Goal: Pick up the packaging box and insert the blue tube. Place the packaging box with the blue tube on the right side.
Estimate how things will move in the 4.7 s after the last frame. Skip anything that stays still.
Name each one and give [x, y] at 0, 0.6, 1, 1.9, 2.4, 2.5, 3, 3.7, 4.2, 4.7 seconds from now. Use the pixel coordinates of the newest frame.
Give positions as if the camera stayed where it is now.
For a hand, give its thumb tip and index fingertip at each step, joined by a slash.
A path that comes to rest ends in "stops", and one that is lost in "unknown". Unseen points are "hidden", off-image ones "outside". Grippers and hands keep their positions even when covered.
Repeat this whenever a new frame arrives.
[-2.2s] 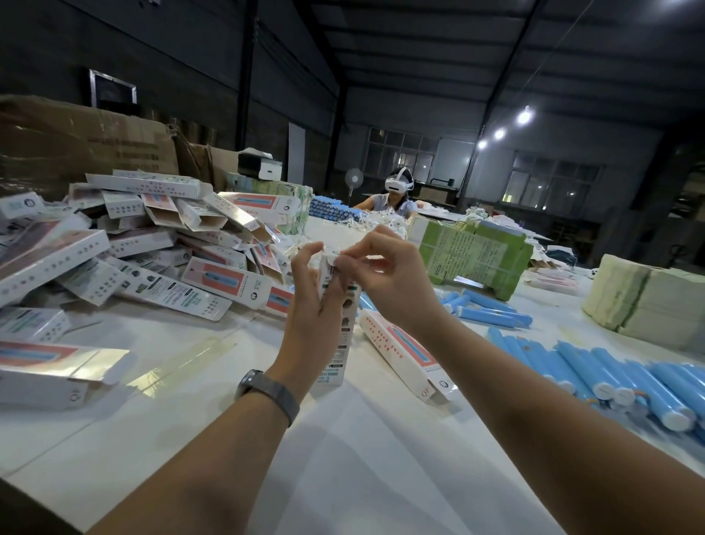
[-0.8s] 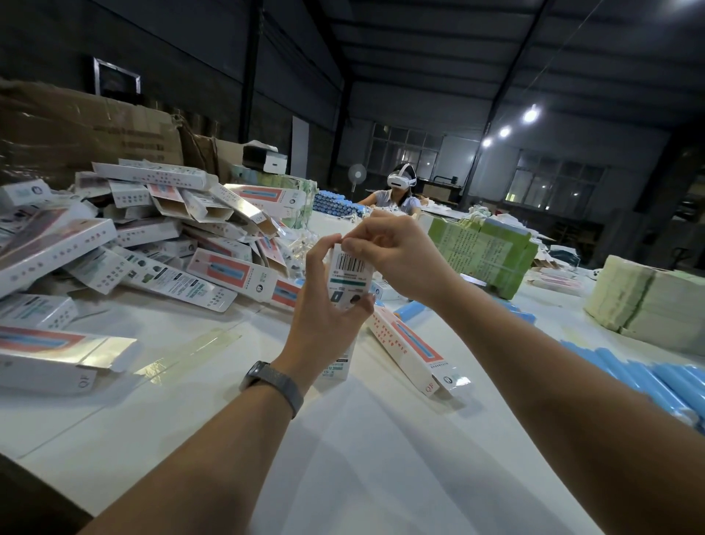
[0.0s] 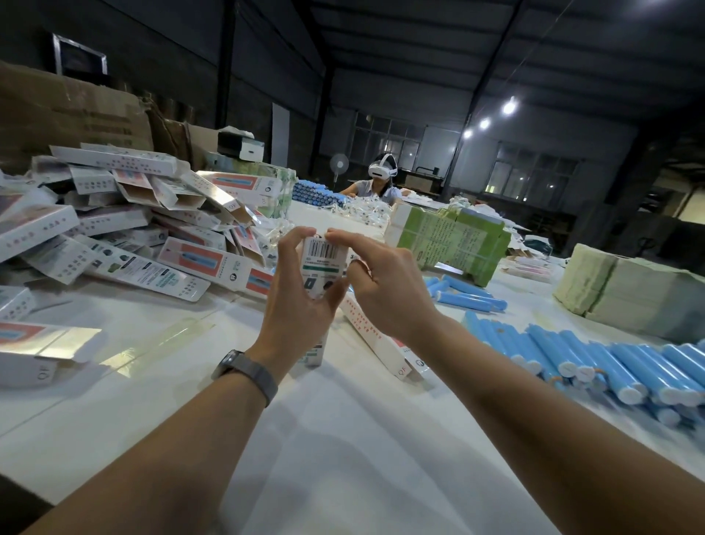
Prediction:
white and pink packaging box: [319, 296] [401, 301] hidden hidden hidden hidden hidden hidden hidden hidden
white and pink packaging box: [205, 265] [205, 265] [205, 265] [205, 265] [179, 255] [183, 257] [334, 277] [361, 319] [354, 318] [330, 315]
blue tube: [476, 329] [476, 329] [476, 329] [476, 329] [476, 329] [476, 329] [476, 329] [475, 331] [447, 262] [402, 157]
left hand: [345, 282]/[316, 232] [343, 288]/[351, 251] unknown
right hand: [350, 259]/[328, 227] [410, 268]/[433, 232] unknown

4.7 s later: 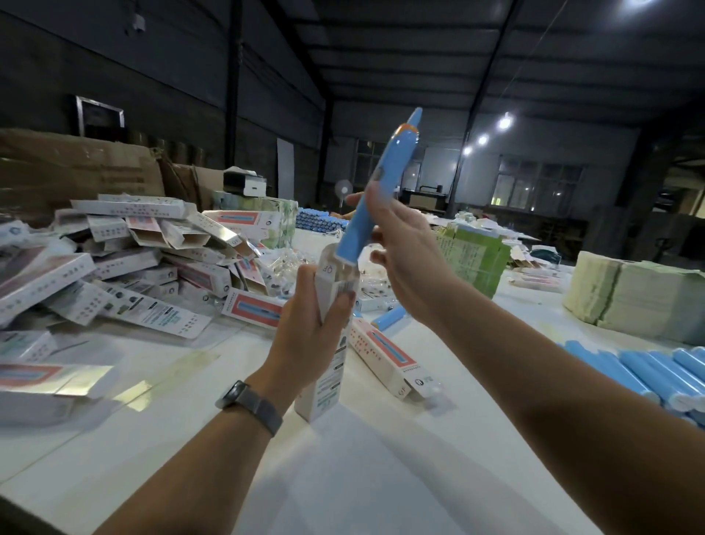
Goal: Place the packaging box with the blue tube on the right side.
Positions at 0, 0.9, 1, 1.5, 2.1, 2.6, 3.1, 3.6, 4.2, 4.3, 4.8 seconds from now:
white and pink packaging box: [327, 340] [274, 317] [265, 312] [266, 303] [278, 307] [306, 319] [311, 321] [313, 324] [314, 330] stops
small wrapped brush head: hidden hidden hidden hidden [319, 241] [329, 228] [321, 250] hidden hidden hidden hidden
left hand: [351, 287]/[332, 281] [291, 263]/[270, 255] [282, 262]/[259, 252] [287, 269]/[268, 259] [288, 270]/[277, 256] [315, 283]/[301, 278] [320, 285]/[305, 279] [316, 282]/[296, 258] [311, 275]/[310, 265] stops
right hand: [368, 189]/[345, 211] [353, 224]/[343, 220] [350, 249]/[341, 247] [316, 294]/[296, 279] [314, 256]/[322, 244] [325, 233]/[332, 205] [324, 254]/[321, 240] [323, 261]/[319, 233] [330, 259]/[331, 255] [328, 261]/[327, 263] [320, 263]/[323, 274]

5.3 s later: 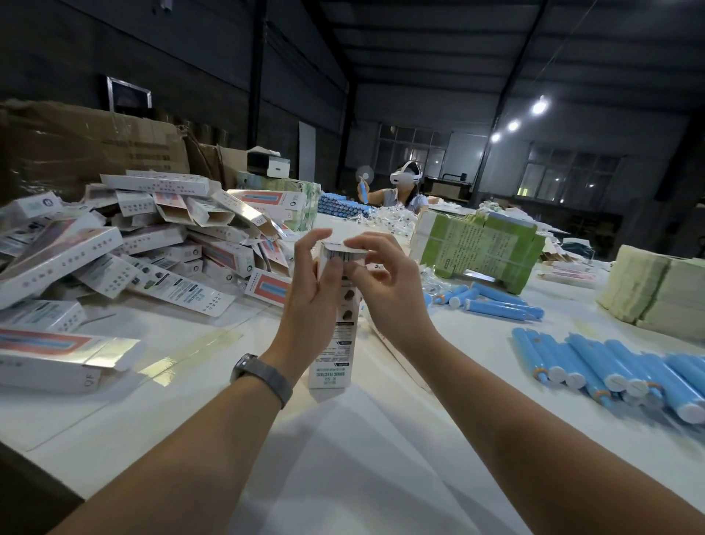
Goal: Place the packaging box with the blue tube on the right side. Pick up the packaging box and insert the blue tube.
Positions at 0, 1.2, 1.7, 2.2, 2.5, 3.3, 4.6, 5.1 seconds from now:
left hand: [335, 253]/[336, 232] [329, 251]/[338, 239] [338, 256]/[336, 226] [338, 260]/[344, 243] [336, 259]/[343, 249] [337, 261]/[342, 253] unknown
right hand: [347, 262]/[343, 246] [340, 250]/[340, 252] [345, 234]/[337, 239] [347, 237]/[340, 250] [347, 235]/[343, 252] [358, 255]/[348, 244] unknown

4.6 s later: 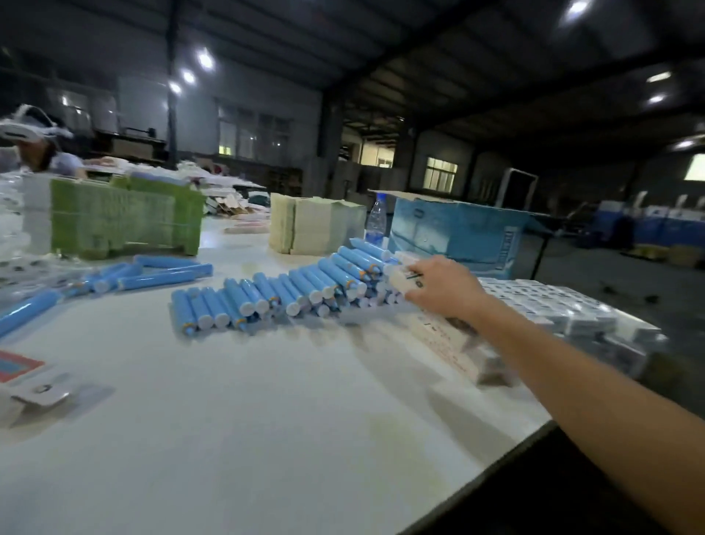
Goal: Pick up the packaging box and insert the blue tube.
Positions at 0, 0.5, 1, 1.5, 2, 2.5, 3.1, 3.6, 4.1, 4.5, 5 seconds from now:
blue tube: [183, 312] [183, 312] [183, 312] [183, 312] [183, 312] [183, 312] [139, 311] [53, 245] outside outside hidden

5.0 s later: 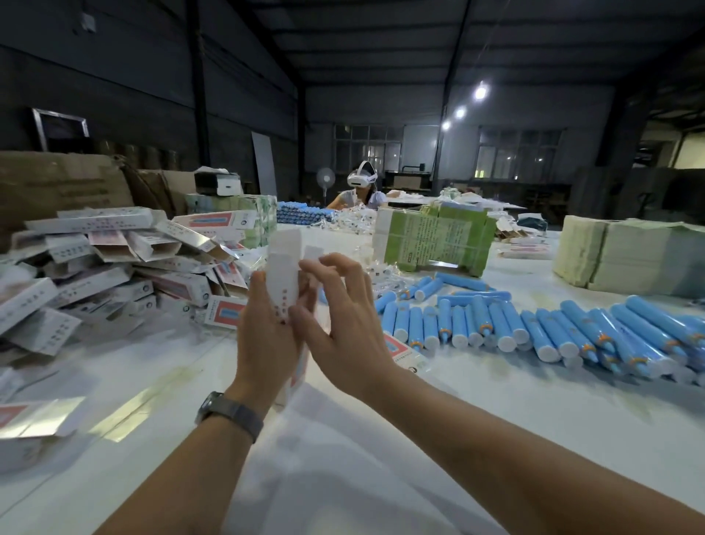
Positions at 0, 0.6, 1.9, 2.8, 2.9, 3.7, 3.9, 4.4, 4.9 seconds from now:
white and pink packaging box: [289, 320] [266, 315] [314, 323] [356, 352] [355, 348] [351, 351] stops
small wrapped brush head: hidden [331, 277] [320, 229] hidden hidden hidden hidden hidden hidden
left hand: [296, 271]/[288, 266] [274, 275]/[261, 265] [330, 283]/[308, 270] [352, 295]/[336, 260] [347, 295]/[343, 263] [337, 293]/[347, 280] [337, 292]/[346, 281] [333, 290]/[333, 273] [338, 289]/[345, 271]
right hand: [295, 303]/[303, 269] [340, 287]/[335, 272] [322, 244]/[319, 212] [359, 273]/[370, 247] [358, 272]/[367, 249] [348, 277]/[364, 246] [346, 280]/[361, 265] [347, 284]/[368, 254] [349, 280]/[360, 280]

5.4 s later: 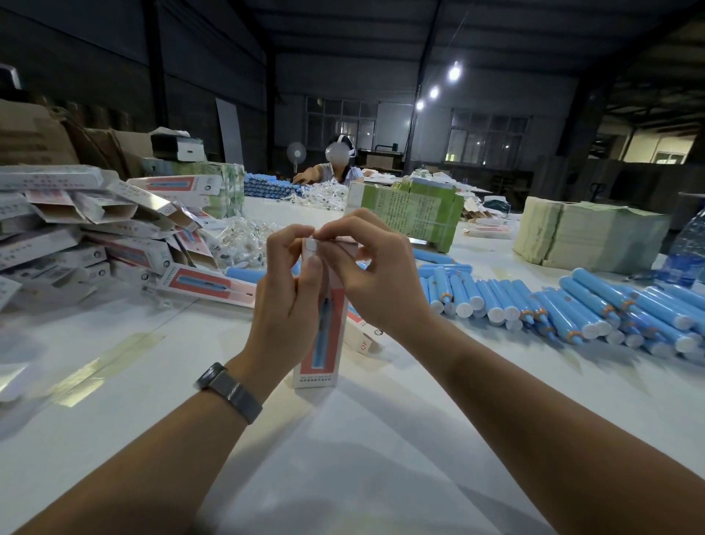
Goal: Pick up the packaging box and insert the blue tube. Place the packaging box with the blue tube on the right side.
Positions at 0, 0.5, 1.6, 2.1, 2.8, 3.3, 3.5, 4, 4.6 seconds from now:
white and pink packaging box: [321, 314] [322, 312] [321, 314] [320, 315] [347, 303] hidden hidden hidden hidden
left hand: [312, 248]/[315, 231] [314, 250]/[321, 225] [309, 249]/[311, 245] [307, 250]/[313, 242] [334, 258]/[342, 216] unknown
right hand: [326, 244]/[316, 238] [328, 232]/[319, 230] [333, 246]/[342, 232] [330, 253]/[342, 249] [332, 268]/[358, 214] unknown

